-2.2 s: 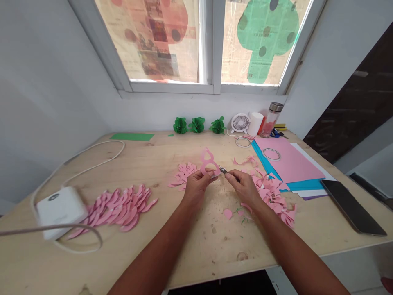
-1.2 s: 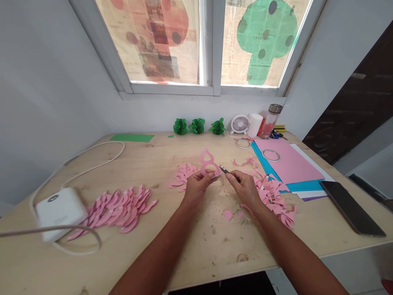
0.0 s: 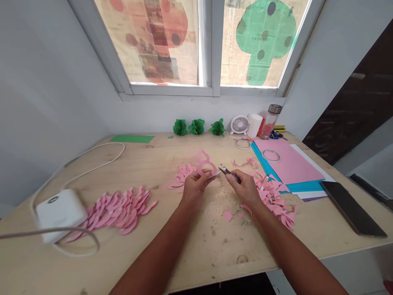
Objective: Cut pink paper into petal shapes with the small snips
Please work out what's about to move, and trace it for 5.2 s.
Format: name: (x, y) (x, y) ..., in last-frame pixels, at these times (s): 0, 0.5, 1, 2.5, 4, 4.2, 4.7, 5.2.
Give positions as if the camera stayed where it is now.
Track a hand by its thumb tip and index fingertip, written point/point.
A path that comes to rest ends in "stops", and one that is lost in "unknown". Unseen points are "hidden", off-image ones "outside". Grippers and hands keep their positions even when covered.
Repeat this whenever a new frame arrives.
small thread snips: (228, 172) (227, 173) (225, 173) (225, 173) (230, 172) (234, 170) (238, 168) (237, 168)
pink paper cutout: (206, 164) (204, 163) (204, 163) (204, 163) (206, 164) (207, 164) (215, 167) (216, 168)
left hand: (212, 174)/(210, 174) (211, 173)/(209, 173) (211, 173)/(209, 172) (211, 173)/(209, 173) (212, 173)/(211, 173) (213, 174)/(212, 174) (221, 180)/(221, 183) (222, 180)/(221, 181)
right hand: (227, 176)/(226, 179) (226, 177)/(225, 181) (226, 177)/(224, 182) (225, 178)/(224, 183) (229, 175)/(230, 179) (232, 172)/(233, 176) stops

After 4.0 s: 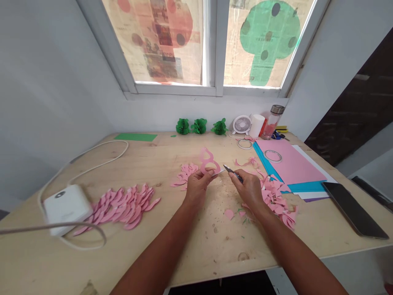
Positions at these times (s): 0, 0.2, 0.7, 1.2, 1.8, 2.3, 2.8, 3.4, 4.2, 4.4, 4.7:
small thread snips: (232, 171) (236, 170) (240, 167) (239, 167) (238, 166) (236, 169) (234, 175) (231, 169) (226, 175) stops
pink paper cutout: (209, 163) (210, 163) (218, 166) (218, 167) (219, 166) (213, 165) (214, 166) (208, 163) stops
left hand: (214, 172)/(213, 172) (215, 173)/(214, 173) (224, 179)/(223, 182) (225, 179)/(224, 180) (223, 177)/(222, 178) (219, 176)/(220, 177) (220, 176)/(221, 177) (215, 171)/(214, 171) stops
right hand: (231, 174)/(232, 178) (235, 171)/(235, 176) (237, 170)/(238, 174) (236, 170)/(236, 175) (236, 170)/(236, 175) (237, 168)/(233, 175) (234, 168)/(228, 176) (232, 171)/(229, 176) (224, 180)/(223, 184) stops

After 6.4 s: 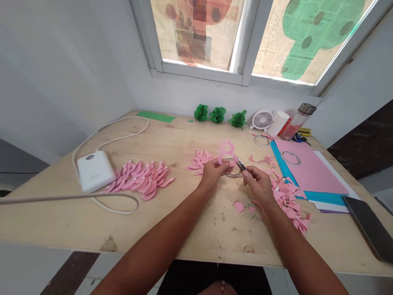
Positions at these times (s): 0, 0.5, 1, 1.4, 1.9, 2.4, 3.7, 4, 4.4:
small thread snips: (243, 167) (256, 170) (255, 173) (254, 172) (255, 172) (273, 171) (258, 174) (256, 174) (249, 177)
pink paper cutout: (227, 154) (239, 162) (242, 165) (246, 166) (245, 172) (239, 172) (233, 171) stops
left hand: (232, 164)/(230, 164) (239, 173)/(240, 174) (235, 175)/(239, 166) (240, 179)/(243, 165) (243, 186)/(248, 167) (243, 175)/(245, 170) (235, 165)/(234, 167) stops
right hand: (243, 172)/(240, 173) (258, 167)/(248, 169) (256, 170)/(246, 171) (256, 170)/(246, 173) (259, 169)/(251, 177) (281, 166)/(263, 172) (263, 168)/(251, 176) (259, 170)/(247, 176) (250, 172)/(243, 180)

